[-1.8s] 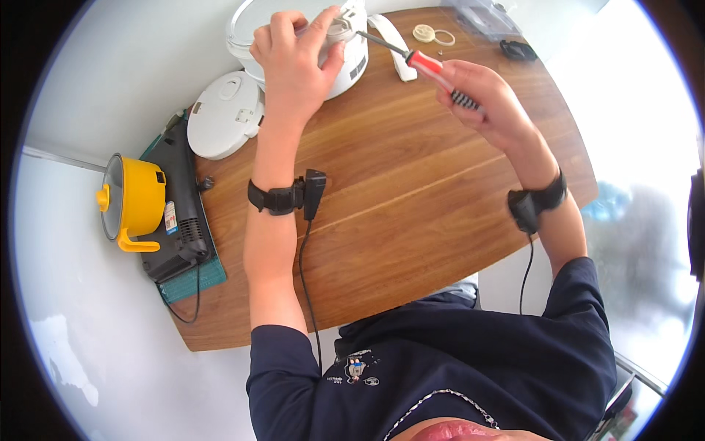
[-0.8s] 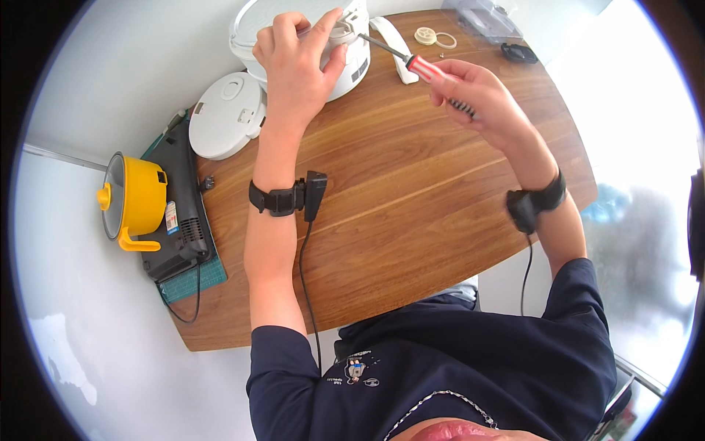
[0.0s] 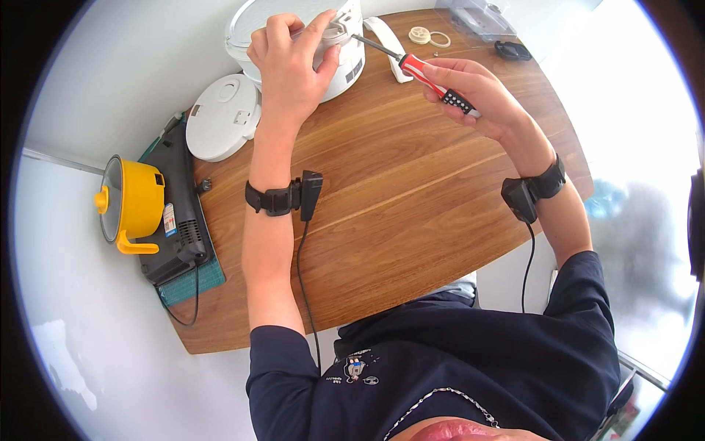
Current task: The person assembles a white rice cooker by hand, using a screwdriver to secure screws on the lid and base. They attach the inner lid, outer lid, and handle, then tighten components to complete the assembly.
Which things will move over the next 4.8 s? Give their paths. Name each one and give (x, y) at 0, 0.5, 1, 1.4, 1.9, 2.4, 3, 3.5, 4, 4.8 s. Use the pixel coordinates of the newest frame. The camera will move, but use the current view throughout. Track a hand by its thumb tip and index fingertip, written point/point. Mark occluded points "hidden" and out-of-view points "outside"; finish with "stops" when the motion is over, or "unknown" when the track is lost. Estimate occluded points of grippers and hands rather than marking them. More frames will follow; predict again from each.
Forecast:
flag-patterned screwdriver: (419, 69) (423, 84) (393, 133) (383, 136) stops
round white outer lid: (224, 117) (224, 117) (224, 117) (224, 117) (224, 117) (224, 117) (236, 102) (220, 113) (215, 112) (224, 114)
left hand: (331, 49)/(338, 17) (332, 50)/(336, 19) (314, 65)/(320, 30) (293, 80)/(293, 35) (242, 103)/(217, 77) (250, 124)/(230, 112) (258, 125)/(240, 116) (254, 127)/(241, 122) (244, 122)/(232, 104) (250, 134)/(244, 113)
right hand: (424, 66)/(413, 79) (423, 88)/(415, 93) (401, 142)/(391, 128) (391, 147)/(375, 132) (391, 145)/(376, 125) stops

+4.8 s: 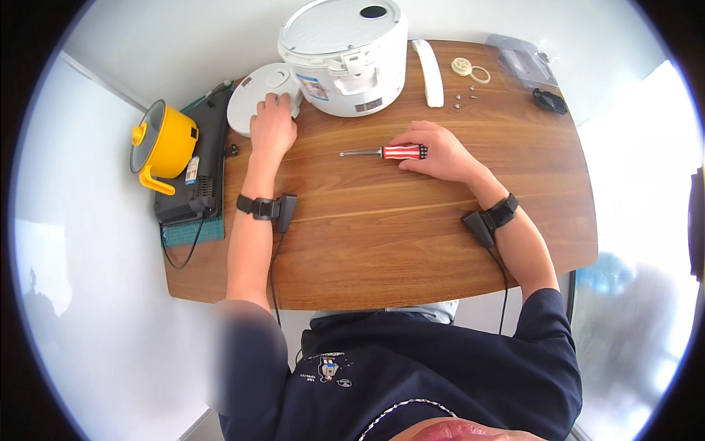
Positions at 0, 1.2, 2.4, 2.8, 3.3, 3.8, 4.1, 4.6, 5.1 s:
cream round steam valve: (462, 66) (462, 66) (456, 29) (411, 20) (387, 33) (388, 24) (381, 15) (367, 31) (365, 30)
left hand: (286, 120)/(285, 99) (375, 81)/(361, 46) (322, 84)/(320, 53) (357, 70)/(354, 39) (393, 62)/(378, 21) (367, 37)/(379, 27) (325, 34)/(332, 24) (329, 45)/(340, 35) (345, 50)/(367, 29)
right hand: (405, 165)/(396, 145) (431, 118)/(428, 96) (457, 38)/(455, 19) (435, 31)/(417, 5) (388, 65)/(397, 5) (382, 58)/(400, 5) (391, 27)/(384, 1) (382, 36)/(372, 22) (480, 38)/(475, 28)

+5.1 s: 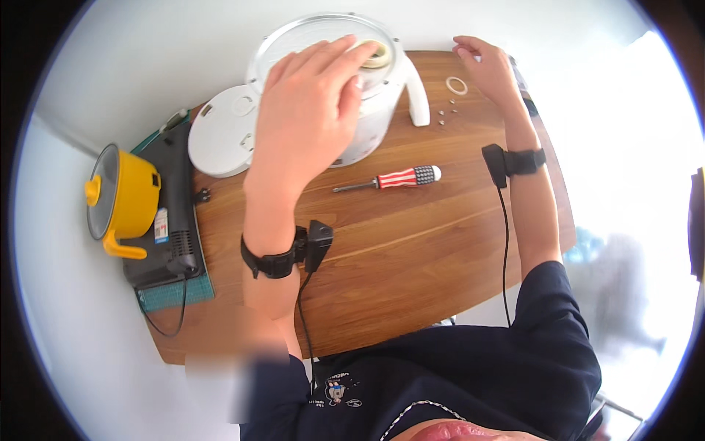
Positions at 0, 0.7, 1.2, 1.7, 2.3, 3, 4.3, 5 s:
thin white sealing ring: (456, 85) (459, 56) (374, 35) (369, 42) (370, 51) stops
left hand: (347, 75)/(370, 50) (352, 79)/(353, 35) (347, 74)/(343, 37) (345, 75)/(351, 54) (356, 75)/(353, 50) (354, 74)/(349, 39) (239, 122)/(216, 101) (277, 147)/(241, 115)
right hand: (462, 51)/(455, 41) (467, 65)/(468, 62) (387, 17)/(376, 20) (389, 25)/(385, 25) (390, 43)/(385, 26) (388, 56)/(381, 26) (461, 43)/(454, 28) (478, 49)/(467, 34)

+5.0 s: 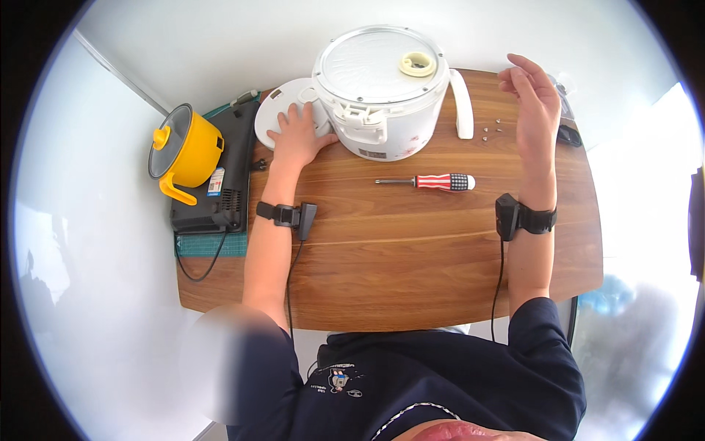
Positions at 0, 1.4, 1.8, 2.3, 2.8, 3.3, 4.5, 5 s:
round white outer lid: (293, 112) (292, 23) (442, 44) (672, 186) (491, 78) (477, 97) (340, 67) (342, 80)
left hand: (334, 139)/(306, 105) (193, 46)/(195, 38) (289, 34)/(301, 27) (376, 59)/(364, 16) (504, 67)/(527, 80) (310, 35)/(332, 7) (284, 37)/(298, 34) (287, 47)/(299, 34)
right hand: (515, 72)/(507, 57) (514, 70)/(502, 55) (507, 67)/(500, 41) (552, 115)/(526, 44) (559, 92)/(530, 72) (539, 79)/(510, 62) (437, 47)/(426, 30) (437, 74)/(429, 53)

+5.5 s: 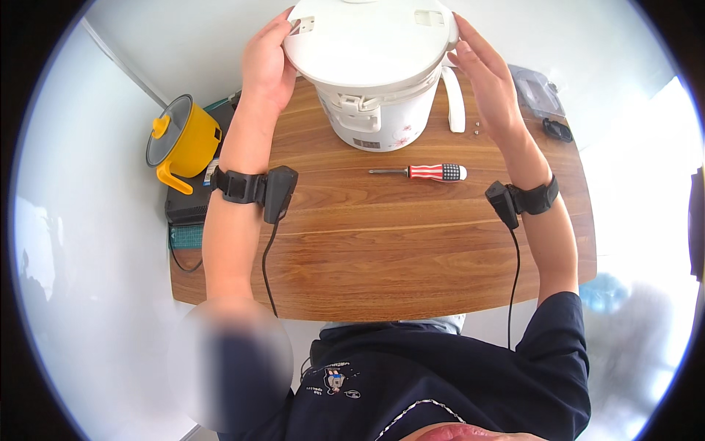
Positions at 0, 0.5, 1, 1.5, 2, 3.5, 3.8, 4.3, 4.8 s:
round white outer lid: (369, 39) (378, 52) (388, 34) (371, 30) (377, 45) (382, 56) (383, 59) stops
left hand: (289, 21)/(303, 11) (305, 10)/(331, 3) outside (297, 13)/(323, 11) (305, 27)/(325, 26) (325, 34)/(348, 28) (328, 33)/(350, 25) stops
right hand: (461, 44)/(451, 17) (497, 27)/(464, 16) outside (425, 11)/(443, 2) (444, 27)/(434, 23) (442, 44)/(442, 32) (442, 46)/(441, 31) (445, 50)/(444, 33) (446, 51)/(444, 34)

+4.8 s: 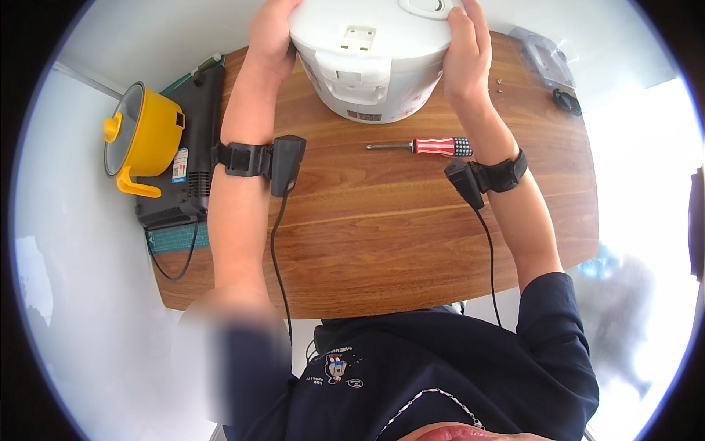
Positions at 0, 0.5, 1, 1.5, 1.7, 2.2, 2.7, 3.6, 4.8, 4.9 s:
round white outer lid: (372, 18) outside outside (416, 228) (411, 226) (393, 210) (391, 210) (391, 210) (341, 153) (346, 151)
curved white plastic handle: (478, 88) (478, 88) (478, 88) (478, 88) (478, 88) (478, 88) (478, 88) (521, 89) (556, 167) (463, 187)
right hand: (457, 11)/outside outside unknown

